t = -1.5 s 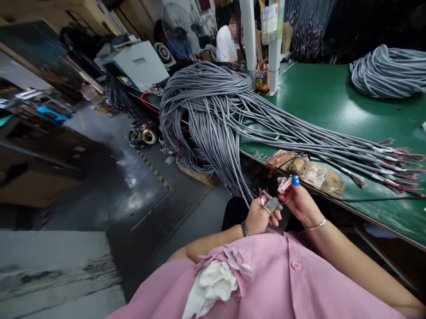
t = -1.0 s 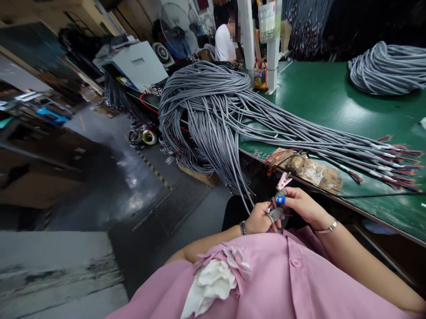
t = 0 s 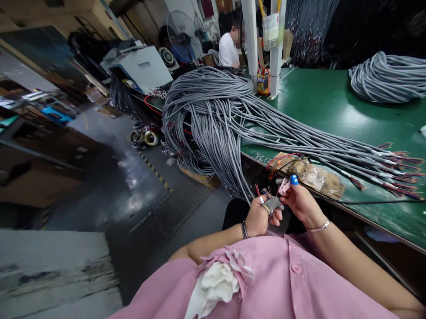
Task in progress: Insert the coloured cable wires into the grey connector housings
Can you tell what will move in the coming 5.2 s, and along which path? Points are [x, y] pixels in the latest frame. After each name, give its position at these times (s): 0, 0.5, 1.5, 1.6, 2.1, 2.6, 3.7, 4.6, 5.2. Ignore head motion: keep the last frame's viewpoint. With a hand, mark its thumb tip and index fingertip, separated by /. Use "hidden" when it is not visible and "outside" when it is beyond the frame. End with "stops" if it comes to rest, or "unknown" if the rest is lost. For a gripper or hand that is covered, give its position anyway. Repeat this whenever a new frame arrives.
grey connector housing: [272, 205] [269, 209] [274, 201] [275, 203] [265, 206] [272, 212] [266, 220] [265, 207] [262, 206]
grey cable with coloured wires: [246, 193] [246, 194] [243, 195] [243, 195] [240, 196] [244, 205] [243, 205] [244, 193] [243, 192]
left hand: [276, 197]/[280, 208] [275, 201]/[276, 211] [277, 199]/[276, 201] [278, 201]/[276, 203] [270, 201]/[270, 207] [277, 208]/[281, 213] [271, 215]/[272, 223] [270, 202]/[270, 211] [266, 200]/[268, 206]
right hand: [292, 178]/[284, 185] [299, 178]/[283, 187] [292, 179]/[283, 181] [294, 179]/[284, 182] [291, 189]/[285, 191] [290, 202]/[287, 201] [276, 213]/[278, 215] [273, 198]/[275, 202] [273, 199]/[274, 202]

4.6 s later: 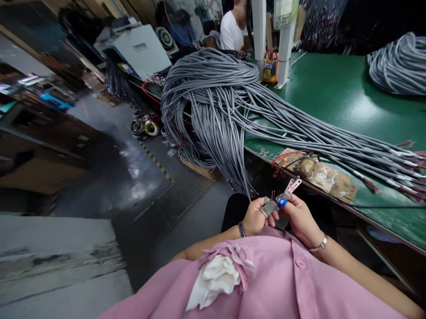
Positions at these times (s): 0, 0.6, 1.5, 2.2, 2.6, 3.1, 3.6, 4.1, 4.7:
grey connector housing: [270, 208] [267, 206] [274, 218] [273, 209] [277, 204] [277, 210] [277, 204] stops
left hand: [275, 203]/[275, 212] [271, 201]/[272, 207] [282, 217]/[277, 224] [280, 209]/[277, 214] [286, 204]/[284, 209] [285, 210]/[281, 216] [285, 202]/[283, 208] [285, 206]/[281, 213] [285, 202]/[284, 209]
right hand: [279, 199]/[281, 203] [279, 201]/[280, 203] [283, 211]/[280, 199] [304, 181]/[287, 186] [300, 178]/[290, 183] [305, 179]/[289, 186] [300, 181]/[291, 187] [306, 179]/[289, 186] [300, 181]/[293, 187]

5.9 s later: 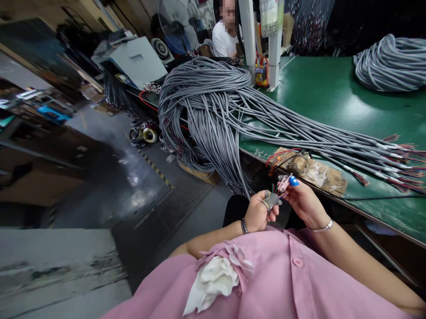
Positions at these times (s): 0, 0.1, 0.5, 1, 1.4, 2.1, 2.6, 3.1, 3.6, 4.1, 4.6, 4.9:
grey connector housing: [271, 201] [271, 202] [267, 208] [270, 213] [268, 210] [270, 202] [269, 208] [267, 208] [268, 202] [270, 203] [274, 216] [268, 207]
grey cable with coloured wires: [246, 190] [246, 190] [245, 193] [245, 196] [245, 194] [247, 189] [245, 193] [245, 192] [246, 189] [246, 191] [246, 199] [245, 194]
left hand: [277, 196]/[276, 203] [277, 197]/[276, 204] [273, 203]/[271, 211] [278, 211]/[276, 218] [275, 207]/[274, 216] [278, 198]/[276, 205] [275, 203]/[274, 211] [274, 204]/[272, 211] [274, 199]/[274, 205] [276, 199]/[274, 206] [285, 216]/[279, 222] [275, 203]/[276, 214]
right hand: [290, 179]/[283, 181] [290, 179]/[283, 181] [285, 197]/[279, 199] [275, 203]/[275, 204] [276, 201]/[276, 202] [295, 177]/[283, 187] [290, 186]/[279, 193] [291, 188]/[280, 192] [295, 179]/[284, 188] [298, 177]/[282, 186] [275, 207]/[275, 207] [278, 204]/[276, 199]

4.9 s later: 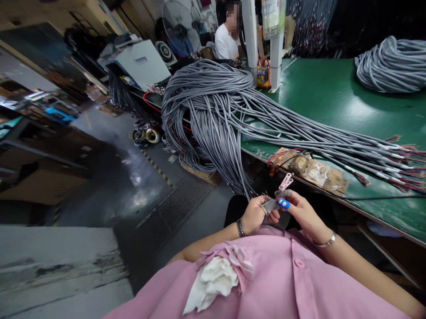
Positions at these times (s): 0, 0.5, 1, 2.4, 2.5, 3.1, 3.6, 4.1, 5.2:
right hand: [280, 202]/[277, 198] [276, 202]/[277, 203] [277, 198]/[279, 202] [277, 201]/[279, 205] [274, 201]/[278, 205] [273, 201]/[275, 204] [276, 201]/[279, 205] [291, 189]/[286, 196] [295, 175]/[284, 181]

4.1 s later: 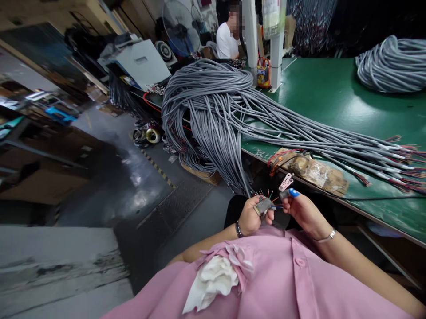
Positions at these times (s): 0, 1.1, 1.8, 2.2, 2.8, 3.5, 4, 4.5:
grey connector housing: [264, 206] [273, 203] [271, 200] [272, 200] [270, 203] [274, 203] [273, 200] [268, 206]
left hand: [270, 200]/[272, 210] [279, 199]/[277, 209] [279, 198]/[279, 205] [280, 198]/[281, 204] [275, 198]/[274, 206] [279, 197]/[278, 206] [280, 196]/[280, 204] [274, 200]/[273, 207]
right hand: [291, 190]/[286, 197] [295, 176]/[284, 182] [295, 176]/[284, 181] [298, 175]/[285, 179] [295, 180]/[287, 187] [296, 176]/[285, 178] [296, 176]/[284, 179] [300, 177]/[286, 185]

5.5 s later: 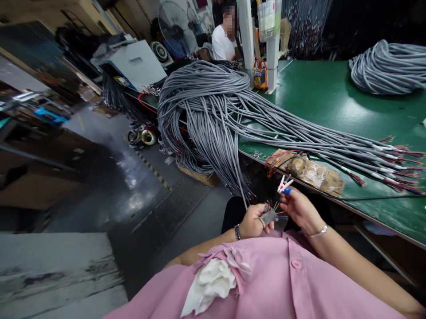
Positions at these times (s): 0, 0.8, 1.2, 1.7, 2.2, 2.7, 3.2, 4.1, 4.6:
grey connector housing: [268, 217] [265, 212] [270, 219] [265, 213] [262, 208] [261, 203] [271, 200] [265, 205] [268, 199]
grey cable with coloured wires: [244, 198] [242, 196] [244, 201] [242, 196] [241, 193] [242, 189] [245, 191] [244, 190] [241, 188]
left hand: [276, 212]/[273, 220] [272, 207]/[270, 217] [279, 218]/[274, 224] [272, 209]/[270, 218] [267, 202]/[268, 212] [266, 196]/[266, 204] [276, 194]/[276, 203] [270, 200]/[270, 205] [274, 194]/[272, 200]
right hand: [283, 193]/[284, 193] [274, 208]/[275, 206] [290, 190]/[291, 192] [272, 204]/[272, 203] [272, 204]/[274, 206] [297, 183]/[286, 190] [292, 177]/[282, 181] [295, 179]/[279, 187] [290, 181]/[286, 185]

